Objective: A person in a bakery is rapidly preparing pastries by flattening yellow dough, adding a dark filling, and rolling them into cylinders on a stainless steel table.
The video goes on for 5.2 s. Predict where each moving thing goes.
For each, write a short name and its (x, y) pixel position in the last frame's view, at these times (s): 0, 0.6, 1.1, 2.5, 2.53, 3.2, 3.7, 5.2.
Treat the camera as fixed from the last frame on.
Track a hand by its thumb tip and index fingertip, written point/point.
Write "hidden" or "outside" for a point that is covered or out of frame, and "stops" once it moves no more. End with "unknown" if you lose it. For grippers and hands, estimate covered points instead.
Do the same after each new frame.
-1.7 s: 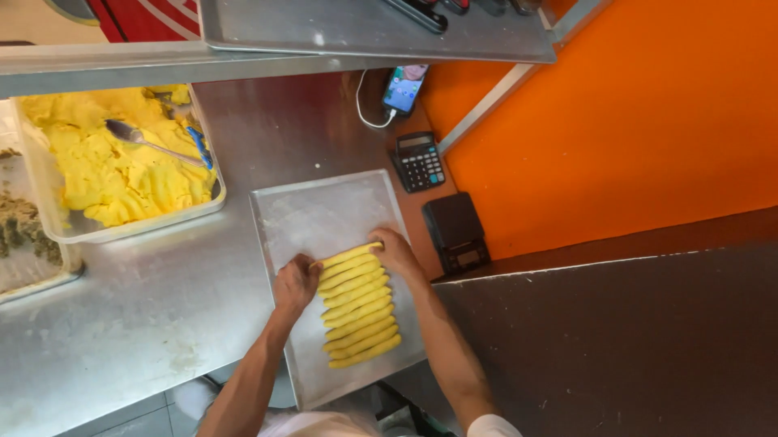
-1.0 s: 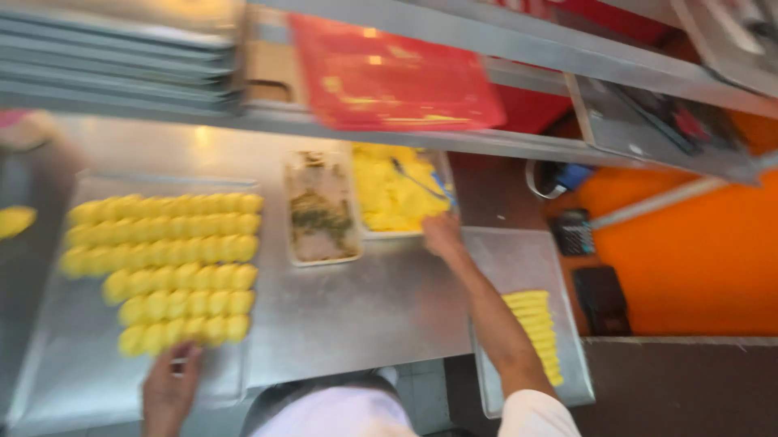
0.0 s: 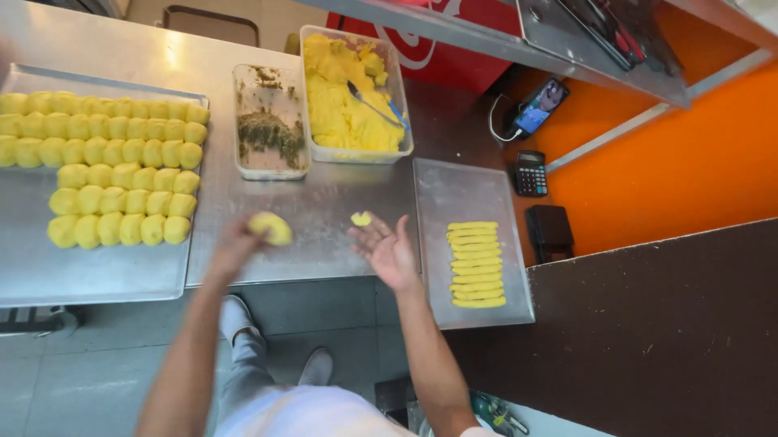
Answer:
yellow dough piece: (270, 228) (322, 254) (329, 262) (320, 253) (319, 252) (293, 255) (301, 260) (298, 259)
left hand: (269, 233)/(265, 217) (311, 244)/(313, 241) (314, 252)/(314, 248) (303, 255)/(302, 248) (299, 255)/(298, 248) (238, 285)/(237, 279) (273, 259)/(273, 242) (185, 315)/(193, 305)
right hand: (407, 220)/(369, 217) (317, 284)/(319, 263) (327, 289)/(330, 259) (305, 283)/(315, 252) (303, 282)/(311, 252) (274, 283)/(281, 252) (294, 271)/(320, 250) (309, 266)/(318, 254)

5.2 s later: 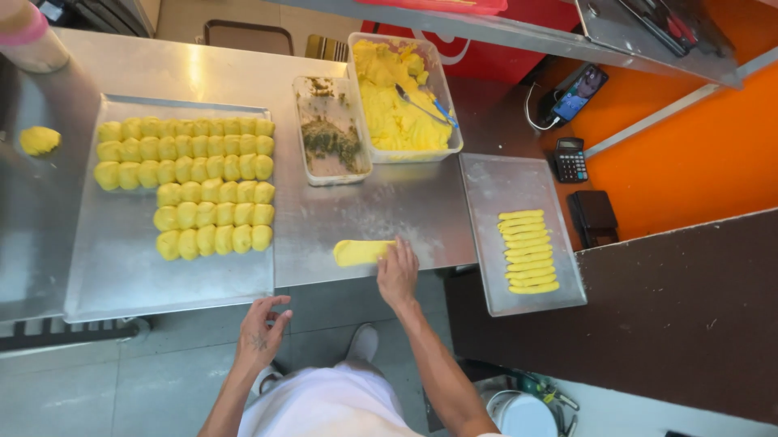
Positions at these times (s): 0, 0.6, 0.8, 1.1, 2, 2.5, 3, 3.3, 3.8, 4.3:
left hand: (289, 311)/(291, 300) (236, 329)/(244, 319) (264, 315)/(271, 309) (365, 239)/(367, 233) (351, 223)/(334, 219) (315, 204)/(314, 203) (349, 218)/(340, 204) (322, 190)/(312, 183) (312, 170)/(304, 158) (308, 208)/(295, 199)
right hand: (380, 258)/(386, 246) (320, 278)/(328, 255) (325, 276)/(346, 251) (362, 282)/(363, 258) (374, 227)/(382, 207) (348, 230)/(347, 208) (370, 207)/(375, 192) (353, 189)/(350, 150) (355, 175)/(356, 178) (379, 209)/(362, 185)

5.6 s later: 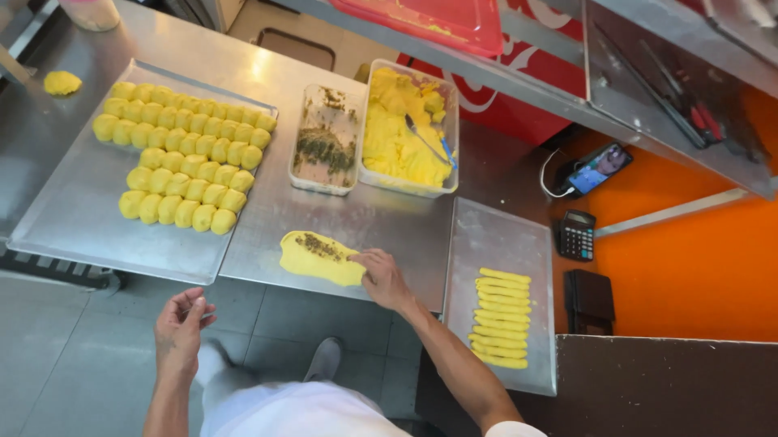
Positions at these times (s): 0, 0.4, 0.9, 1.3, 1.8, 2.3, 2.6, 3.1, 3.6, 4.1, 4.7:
left hand: (199, 297)/(200, 290) (197, 230)/(200, 227) (185, 156)/(192, 156) (163, 158)/(169, 157) (215, 176)/(221, 176) (223, 205)/(227, 203) (159, 213)/(165, 210) (181, 306)/(187, 295) (130, 271)/(141, 266) (146, 265)/(159, 264) (129, 313)/(136, 307)
right hand: (367, 269)/(349, 257) (355, 267)/(344, 250) (353, 254)/(350, 244) (323, 258)/(347, 244) (311, 245)/(340, 238) (350, 193)/(345, 183) (350, 191)/(347, 193) (346, 185)/(344, 183) (262, 265)/(287, 236) (302, 215)/(311, 191) (319, 195)/(328, 179)

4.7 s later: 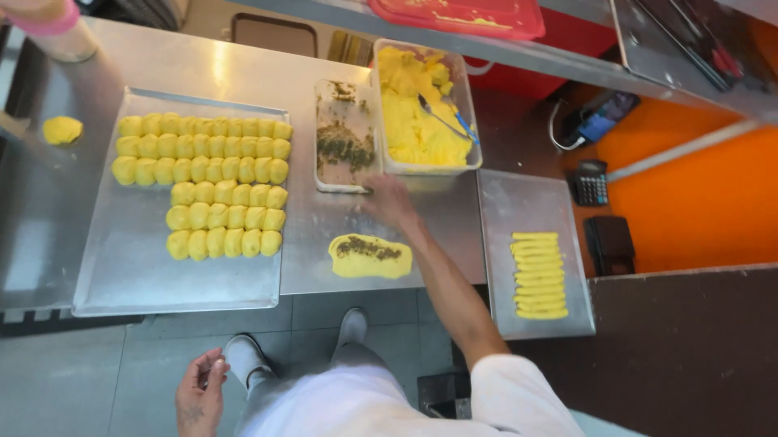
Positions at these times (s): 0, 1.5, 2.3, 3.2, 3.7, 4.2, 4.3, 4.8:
yellow dough piece: (371, 256) (376, 259) (378, 258) (377, 259) (385, 258) (395, 259) stops
left hand: (217, 359)/(219, 351) (344, 260)/(342, 253) (342, 236)/(341, 228) (301, 266)/(307, 256) (367, 249)/(345, 230) (376, 253)/(349, 239) (386, 273)/(359, 256) (395, 296)/(369, 273)
right hand: (360, 206)/(365, 188) (408, 278)/(413, 251) (403, 288)/(410, 263) (398, 240)/(382, 238) (407, 285)/(410, 260) (438, 278)/(436, 271) stops

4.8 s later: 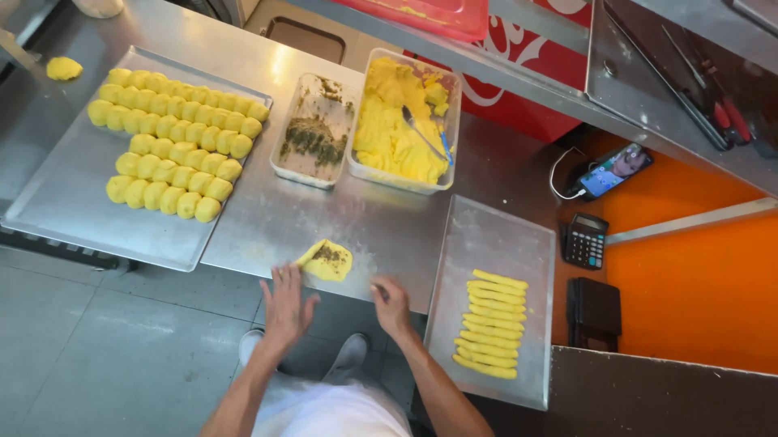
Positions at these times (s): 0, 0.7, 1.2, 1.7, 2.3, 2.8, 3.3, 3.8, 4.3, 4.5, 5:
yellow dough piece: (323, 260) (328, 265) (329, 276) (337, 296) (510, 263) (509, 269) (496, 268) stops
yellow dough piece: (119, 188) (119, 188) (119, 188) (119, 188) (119, 188) (119, 188) (119, 188) (119, 187) (313, 247) (320, 249) (329, 251)
left hand: (315, 294)/(293, 261) (317, 287)/(306, 258) (306, 290)/(309, 289) (332, 301)/(325, 293) (487, 261)/(488, 254) (475, 270)/(481, 262) (173, 233)/(174, 227) (136, 184)/(124, 187) (311, 239)/(310, 224) (323, 237)/(327, 234) (328, 243)/(334, 241)
right hand: (369, 285)/(366, 279) (317, 279)/(307, 254) (353, 287)/(331, 267) (357, 285)/(347, 276) (516, 269)/(519, 257) (528, 278)/(525, 264) (422, 188)/(423, 187) (409, 185)/(420, 182) (390, 250)/(366, 247) (338, 262)/(331, 253) (311, 280)/(320, 256)

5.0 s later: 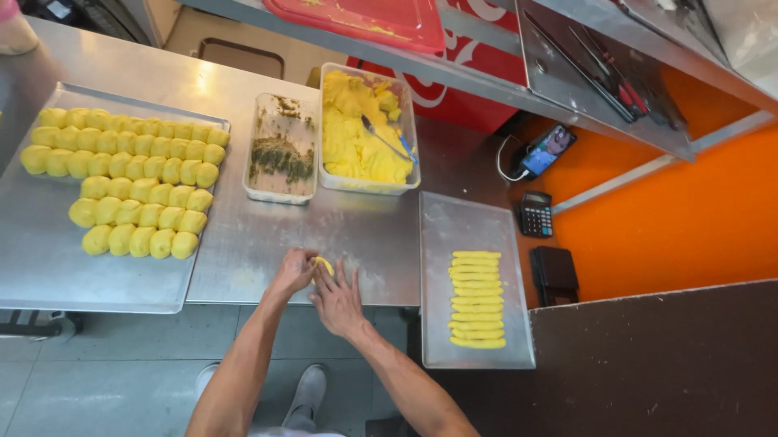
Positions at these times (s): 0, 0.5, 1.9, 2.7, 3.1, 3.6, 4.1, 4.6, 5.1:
yellow dough piece: (323, 265) (320, 266) (302, 272) (302, 270) (309, 272) (302, 271) (297, 260) stops
left hand: (315, 258)/(319, 255) (311, 268)/(316, 259) (198, 271)/(192, 250) (307, 265)/(307, 254) (298, 261)/(292, 255) (284, 229)/(270, 229) (247, 194)/(242, 187) (254, 194)/(248, 176) (230, 226)/(224, 210)
right hand: (315, 296)/(318, 272) (313, 295)/(321, 269) (273, 284)/(298, 265) (336, 287)/(342, 271) (299, 263)/(317, 253) (280, 250)/(293, 222) (283, 177)/(273, 155) (259, 188)/(254, 190) (280, 172)/(266, 167)

